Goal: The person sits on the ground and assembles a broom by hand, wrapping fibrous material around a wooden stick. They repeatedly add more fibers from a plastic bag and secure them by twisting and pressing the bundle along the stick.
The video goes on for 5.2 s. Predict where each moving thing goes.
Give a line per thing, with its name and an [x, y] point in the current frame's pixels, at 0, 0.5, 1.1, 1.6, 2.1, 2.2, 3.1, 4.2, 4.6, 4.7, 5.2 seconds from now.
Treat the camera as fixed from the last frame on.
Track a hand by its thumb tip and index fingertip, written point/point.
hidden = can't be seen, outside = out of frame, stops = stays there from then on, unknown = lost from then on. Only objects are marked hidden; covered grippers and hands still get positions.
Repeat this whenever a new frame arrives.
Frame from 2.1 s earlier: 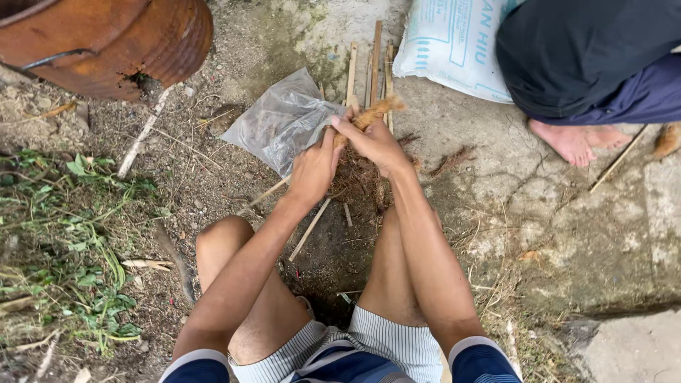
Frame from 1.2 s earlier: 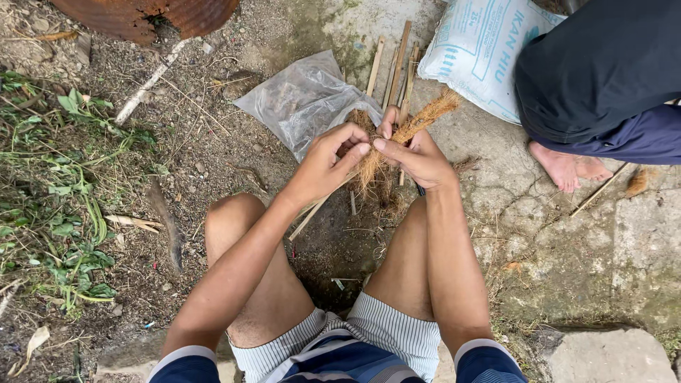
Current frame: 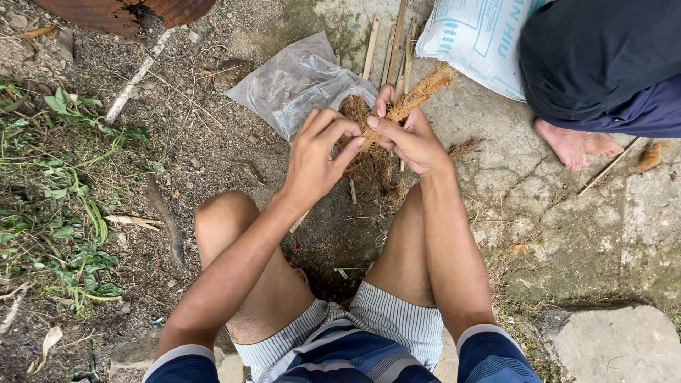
long wooden stick wrapped in coconut fiber: [372, 132] [365, 135] [384, 135] [401, 147] [429, 143] [420, 145] [413, 153] [416, 140] stops
left hand: [360, 141]/[354, 133] [348, 126]/[354, 111] [379, 148]/[376, 138] [394, 158]/[398, 136] [369, 154]/[386, 132] [358, 148]/[367, 128] [332, 119]/[334, 98] [361, 130]/[374, 108] [363, 139]/[366, 141] [360, 146]/[360, 151] [365, 133]/[364, 124]
right hand: [370, 121]/[383, 114] [366, 122]/[379, 114] [380, 123]/[386, 117] [402, 146]/[403, 141] [419, 140]/[430, 140] [418, 155]/[425, 158] [408, 156]/[418, 163] [412, 142]/[420, 144] [412, 139]/[424, 144] stops

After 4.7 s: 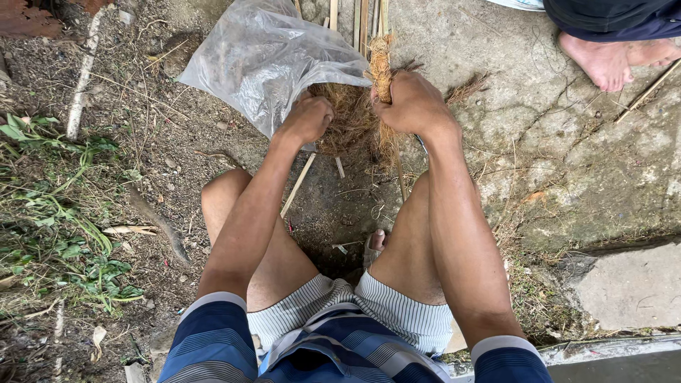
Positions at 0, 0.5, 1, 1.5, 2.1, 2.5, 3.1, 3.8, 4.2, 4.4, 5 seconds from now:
long wooden stick wrapped in coconut fiber: [384, 106] [387, 110] [384, 106] [358, 108] [332, 158] [314, 191] [316, 196] [334, 171] [343, 141] [341, 136] [325, 119]
short wooden thread spool stick: hidden hidden hidden [398, 47] [357, 174] [328, 264] [337, 266] [371, 149] [387, 91] [387, 83] hidden
tuft of brown coconut fiber: [322, 101] [320, 93] [328, 77] [310, 73] [291, 125] [302, 183] [313, 204] [327, 170] [341, 146] [339, 138] [334, 113]
left hand: [328, 118]/[330, 123] [331, 101]/[328, 89] [338, 78]/[337, 76] [315, 73]/[318, 66] [293, 132]/[288, 101] [311, 190]/[316, 178] [312, 211]/[320, 199] [333, 160]/[340, 145] [326, 136]/[337, 135] [325, 127]/[334, 119] [350, 125]/[342, 93]
right hand: [376, 108]/[392, 113] [379, 113]/[394, 115] [367, 106]/[390, 110] [367, 65]/[365, 57] [326, 165]/[332, 127] [300, 234]/[327, 238] [307, 243]/[316, 228] [337, 179]/[349, 157] [354, 103]/[362, 110] [354, 96]/[364, 104] [353, 75]/[346, 90]

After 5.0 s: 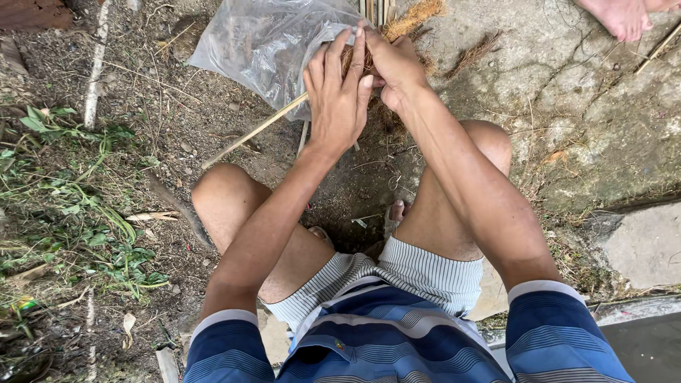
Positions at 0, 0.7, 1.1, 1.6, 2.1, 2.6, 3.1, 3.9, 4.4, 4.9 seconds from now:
long wooden stick wrapped in coconut fiber: [340, 72] [342, 63] [343, 58] [335, 71] [327, 87] [327, 88] [330, 88] [338, 70] [328, 73] [336, 75]
short wooden thread spool stick: hidden hidden hidden [348, 49] [335, 56] [364, 39] [369, 37] [392, 15] [393, 17] [398, 21]
tuft of brown coconut fiber: [351, 62] [353, 60] [343, 54] [324, 56] [290, 50] [270, 63] [282, 56] [343, 60] hidden hidden
left hand: [368, 74]/[359, 39] [342, 49]/[342, 31] [327, 42]/[329, 30] [315, 62]/[318, 50] [303, 34]/[304, 39] [283, 35]/[301, 54] [290, 32]/[305, 55] [349, 67]/[344, 38] [349, 65]/[348, 30] [368, 68]/[355, 52]
right hand: [366, 25]/[359, 43] [370, 16]/[385, 43] [372, 15]/[386, 43] [324, 65]/[330, 53] [314, 75]/[321, 72] [333, 55]/[338, 43] [342, 56]/[345, 44] [364, 22]/[358, 43] [368, 20]/[368, 42] [374, 20]/[374, 46]

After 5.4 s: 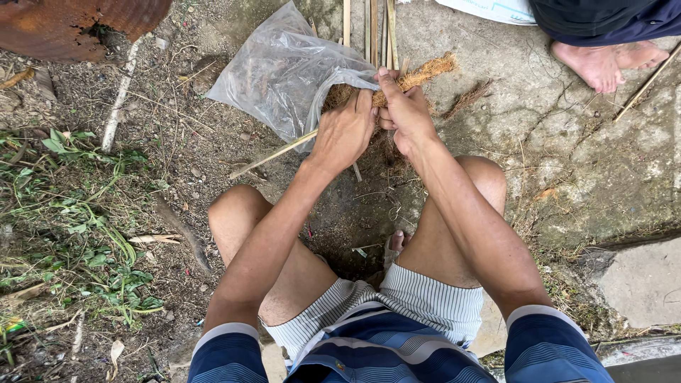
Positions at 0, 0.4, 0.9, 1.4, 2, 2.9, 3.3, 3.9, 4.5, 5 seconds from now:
long wooden stick wrapped in coconut fiber: [351, 113] [351, 92] [344, 88] [366, 109] [341, 88] [366, 155] [339, 97] [333, 167] [363, 146] [340, 89]
short wooden thread spool stick: [403, 69] [396, 65] [385, 59] [396, 52] [371, 106] [393, 112] [383, 98] [374, 148] [370, 116] [362, 98]
left hand: [369, 111]/[363, 101] [362, 90]/[364, 96] [352, 83]/[356, 97] [373, 118]/[373, 127] [360, 84]/[361, 89] [381, 164]/[378, 164] [356, 91]/[354, 97] [384, 169]/[365, 173] [384, 152]/[377, 152] [349, 89]/[350, 88]
right hand: [383, 70]/[376, 85] [385, 64]/[390, 70] [375, 64]/[370, 72] [378, 56]/[374, 61] [380, 93]/[379, 83] [379, 151]/[369, 139] [383, 90]/[379, 87] [361, 140]/[373, 120] [371, 150]/[355, 129] [370, 98]/[367, 95]

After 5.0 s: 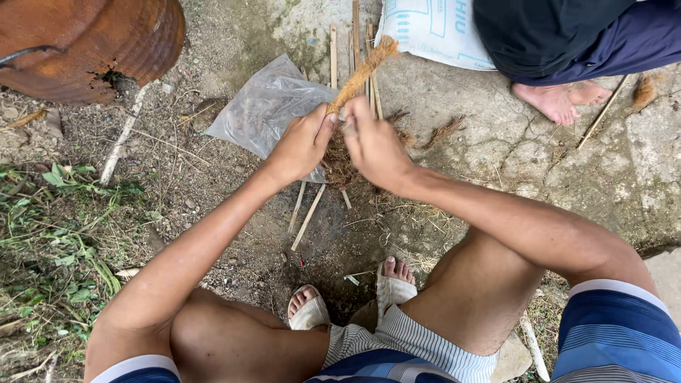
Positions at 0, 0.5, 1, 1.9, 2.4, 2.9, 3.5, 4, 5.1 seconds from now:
long wooden stick wrapped in coconut fiber: [327, 117] [327, 182] [348, 163] [329, 127] [327, 126] [323, 126] [316, 180] [341, 157] [321, 129]
short wooden thread spool stick: [346, 126] [343, 158] [363, 127] [370, 112] [361, 117] [345, 128] [351, 146] [360, 126] [355, 117]
left hand: [334, 116]/[335, 116] [363, 178]/[355, 186] [364, 170]/[362, 167] [342, 126]/[343, 129] [341, 121]/[346, 122] [335, 124]/[340, 124] [365, 186]/[342, 191] [359, 163]/[358, 165] [324, 117]/[339, 128]
right hand: [353, 125]/[350, 122] [340, 146]/[348, 141] [357, 153]/[345, 146] [359, 123]/[355, 125] [356, 121]/[353, 128] [345, 133]/[337, 133] [351, 136]/[353, 135] [354, 150]/[352, 141] [355, 117]/[347, 122]

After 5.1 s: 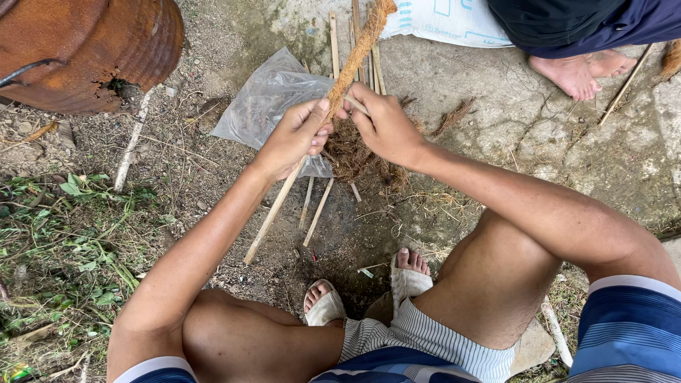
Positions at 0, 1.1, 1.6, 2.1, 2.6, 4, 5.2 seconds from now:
long wooden stick wrapped in coconut fiber: [322, 122] [323, 164] [328, 117] [317, 115] [302, 168] [327, 113] [330, 117]
short wooden thread spool stick: [358, 106] [368, 120] [359, 96] [347, 95] [334, 136] [366, 85] [365, 93]
left hand: [325, 109]/[341, 119] [367, 172]/[350, 176] [341, 114]/[342, 113] [325, 106]/[327, 118] [351, 160]/[350, 160] [335, 109]/[335, 112] [339, 118]/[340, 126]
right hand: [357, 107]/[349, 113] [367, 129]/[349, 120] [355, 109]/[353, 115] [357, 108]/[357, 100] [337, 128]/[338, 117] [356, 104]/[353, 104] [358, 105]/[347, 104]

